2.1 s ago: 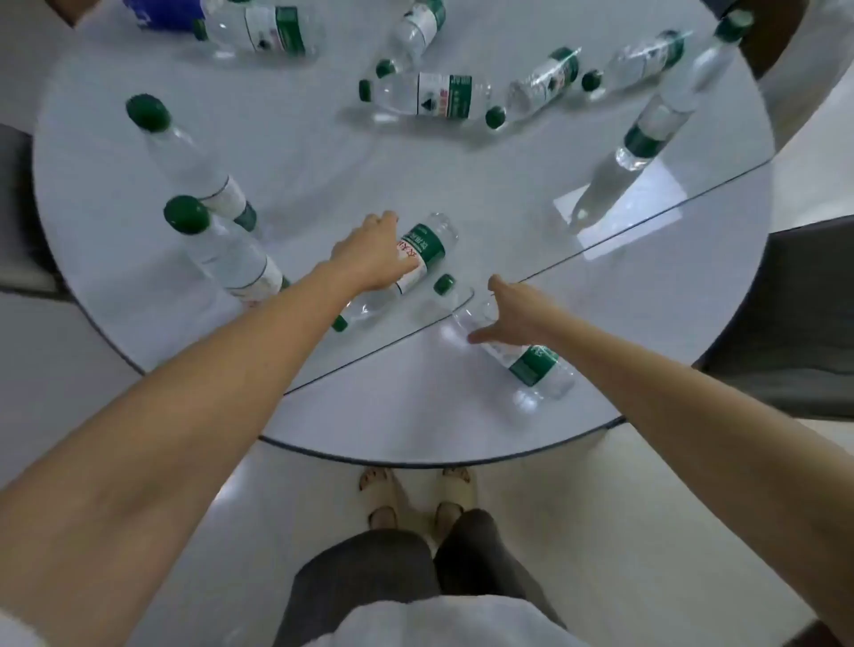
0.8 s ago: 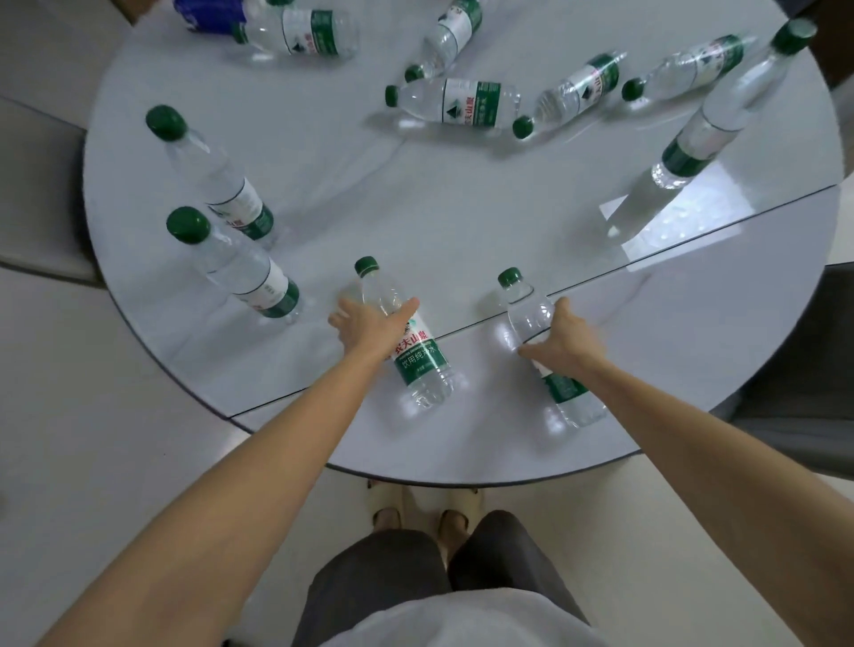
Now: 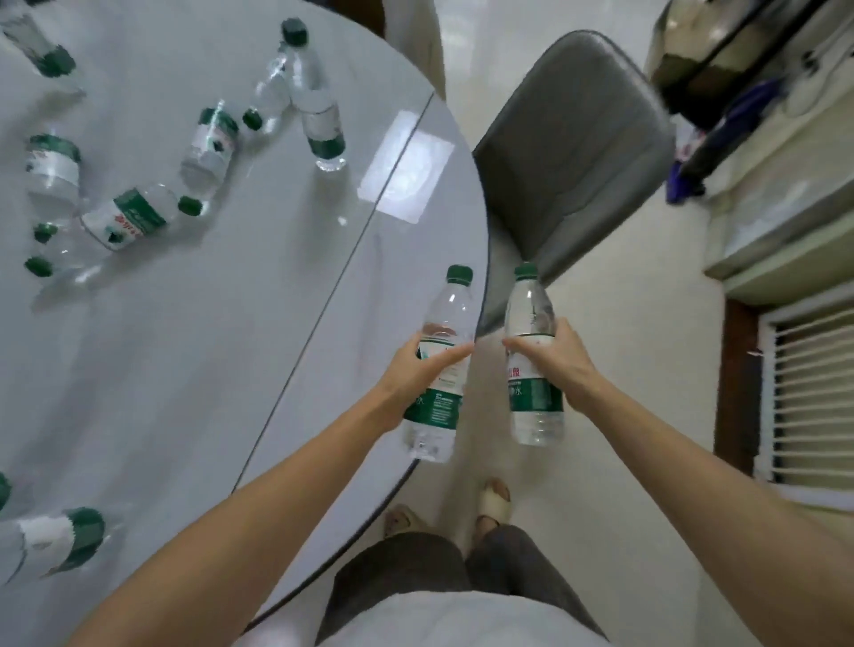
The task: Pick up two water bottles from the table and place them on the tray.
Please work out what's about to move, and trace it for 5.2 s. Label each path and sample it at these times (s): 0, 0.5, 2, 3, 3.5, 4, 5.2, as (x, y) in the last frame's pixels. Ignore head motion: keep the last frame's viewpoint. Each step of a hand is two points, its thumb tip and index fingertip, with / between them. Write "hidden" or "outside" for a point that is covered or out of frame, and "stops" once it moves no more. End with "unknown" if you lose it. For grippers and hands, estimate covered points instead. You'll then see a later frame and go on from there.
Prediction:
clear water bottle with green cap: (442, 364) (781, 283) outside outside outside outside outside
clear water bottle with green cap: (532, 355) outside outside outside outside outside outside
left hand: (471, 350)/(457, 343) (788, 282)/(755, 282) outside outside outside outside outside
right hand: (497, 340)/(527, 330) (813, 301)/(818, 313) outside outside outside outside outside

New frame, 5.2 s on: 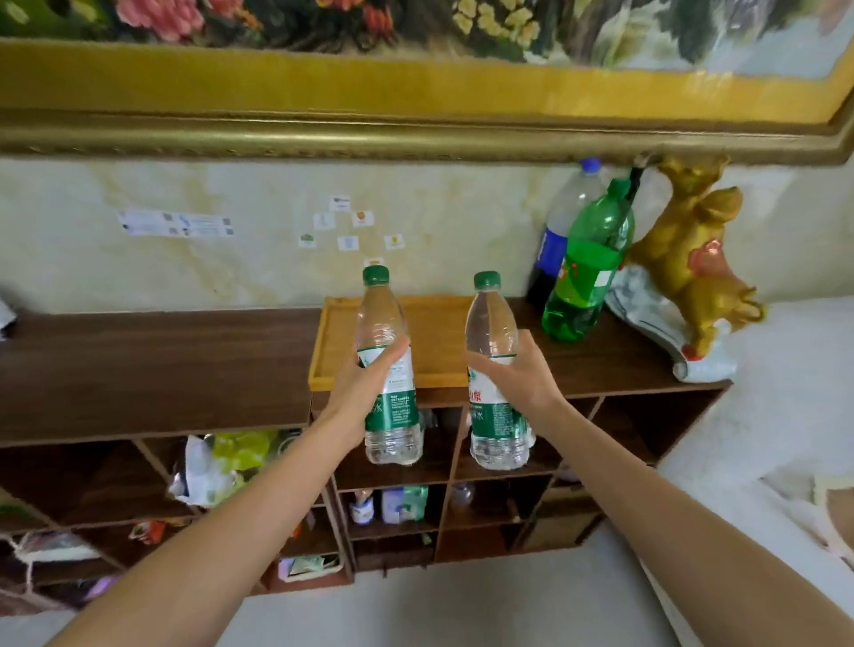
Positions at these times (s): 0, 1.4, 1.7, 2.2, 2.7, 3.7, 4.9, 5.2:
clear water bottle with green cap: (386, 367) (412, 246) (412, 252) (421, 252) (427, 256) (428, 262) hidden hidden
clear water bottle with green cap: (494, 371) (455, 254) (454, 261) (455, 261) (456, 261) (458, 262) hidden hidden
left hand: (413, 339)/(397, 338) (430, 275)/(406, 251) (431, 284)/(408, 259) (431, 292)/(417, 264) (429, 301)/(416, 274) (375, 360)/(366, 354) unknown
right hand: (461, 353)/(493, 342) (439, 278)/(455, 252) (444, 294)/(454, 272) (448, 298)/(456, 273) (449, 300)/(455, 275) (416, 335)/(410, 329) unknown

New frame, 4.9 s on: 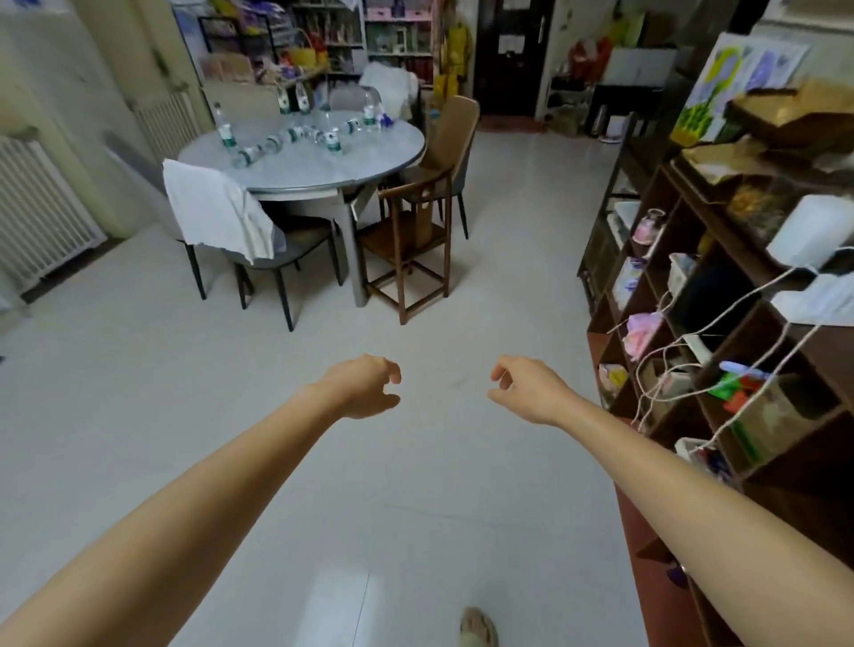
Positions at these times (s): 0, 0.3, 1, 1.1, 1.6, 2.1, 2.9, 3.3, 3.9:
clear water bottle with green cap: (331, 133) (331, 133) (331, 133) (331, 133) (331, 133) (331, 133) (300, 133) (291, 151) (296, 156)
left hand: (398, 394)/(399, 374) (364, 298)/(362, 289) (306, 189)/(304, 191) (304, 184)/(304, 186) (295, 158)/(296, 161) (292, 149)/(292, 151) (271, 148)/(267, 147) (259, 153)/(244, 148) (260, 146)/(249, 152)
right hand: (490, 388)/(494, 378) (434, 284)/(436, 280) (357, 183)/(358, 184) (350, 177)/(352, 177) (330, 149)/(333, 149) (325, 134)/(335, 132) (291, 133)/(300, 130) (283, 150)/(294, 148) (287, 154)/(298, 154)

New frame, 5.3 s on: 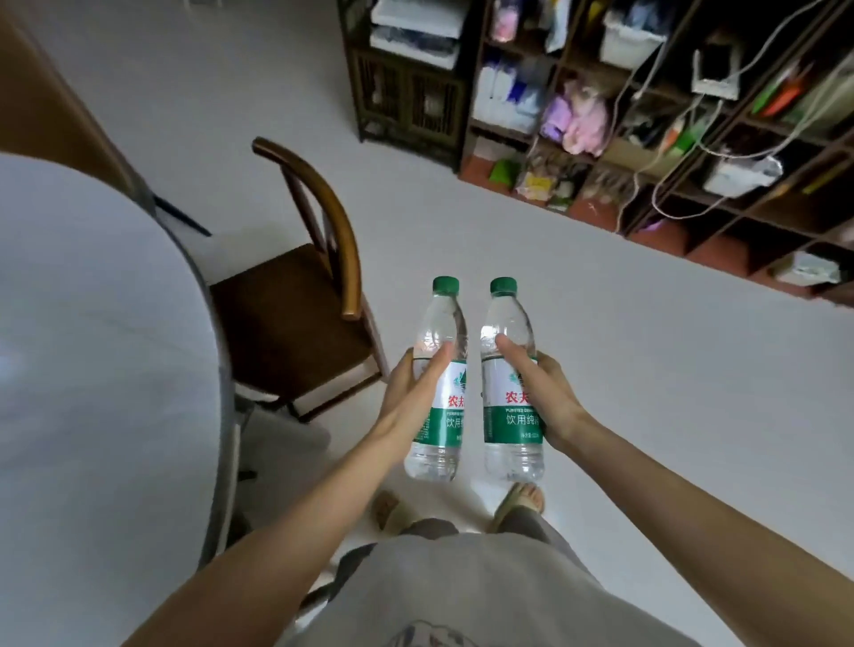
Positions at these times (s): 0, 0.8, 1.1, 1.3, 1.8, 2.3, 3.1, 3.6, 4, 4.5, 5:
clear water bottle with green cap: (438, 379) outside outside outside outside outside outside outside outside outside outside
clear water bottle with green cap: (510, 380) outside outside outside outside outside outside outside outside outside outside
left hand: (454, 343)/(453, 343) outside outside outside outside outside outside outside outside outside outside
right hand: (493, 339)/(492, 355) outside outside outside outside outside outside outside outside stops

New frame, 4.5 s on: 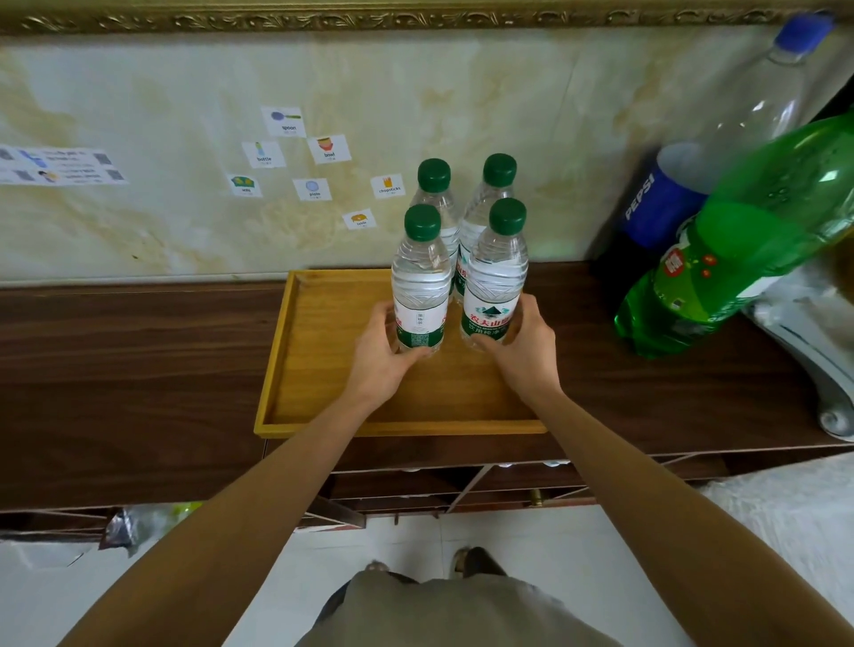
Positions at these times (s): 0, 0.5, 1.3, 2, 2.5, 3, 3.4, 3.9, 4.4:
left hand: (437, 350)/(403, 301) (445, 341)/(415, 294) (395, 346)/(381, 324) outside unknown
right hand: (470, 338)/(503, 298) (470, 337)/(503, 297) (489, 347)/(492, 327) outside outside unknown

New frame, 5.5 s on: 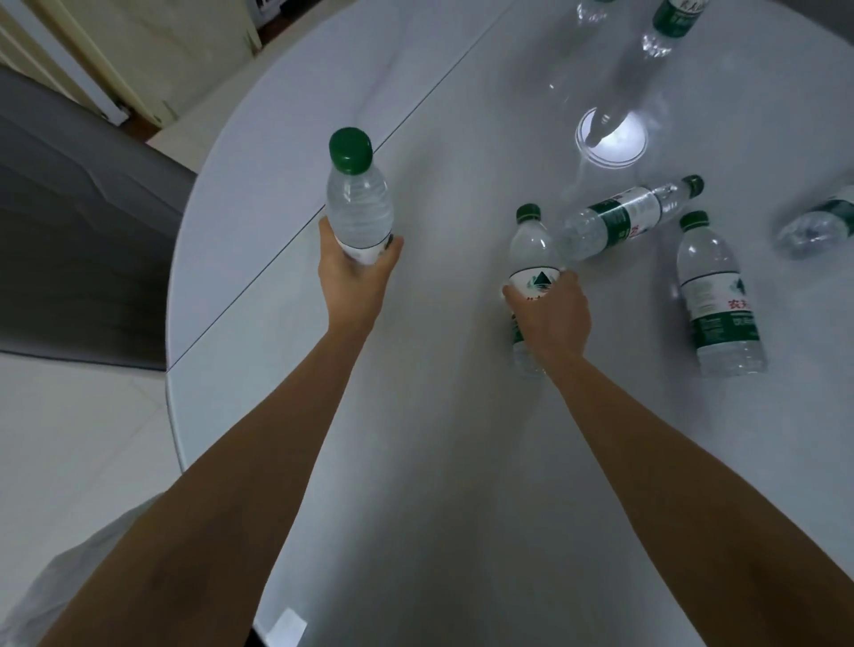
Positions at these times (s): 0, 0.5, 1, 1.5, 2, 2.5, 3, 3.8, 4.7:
clear water bottle with green cap: (360, 213) (375, 358) outside hidden hidden hidden hidden hidden hidden
clear water bottle with green cap: (535, 288) (523, 386) outside hidden hidden hidden hidden hidden hidden
left hand: (400, 241)/(359, 222) (412, 390)/(385, 356) outside unknown
right hand: (507, 282)/(555, 276) (485, 395)/(540, 376) outside unknown

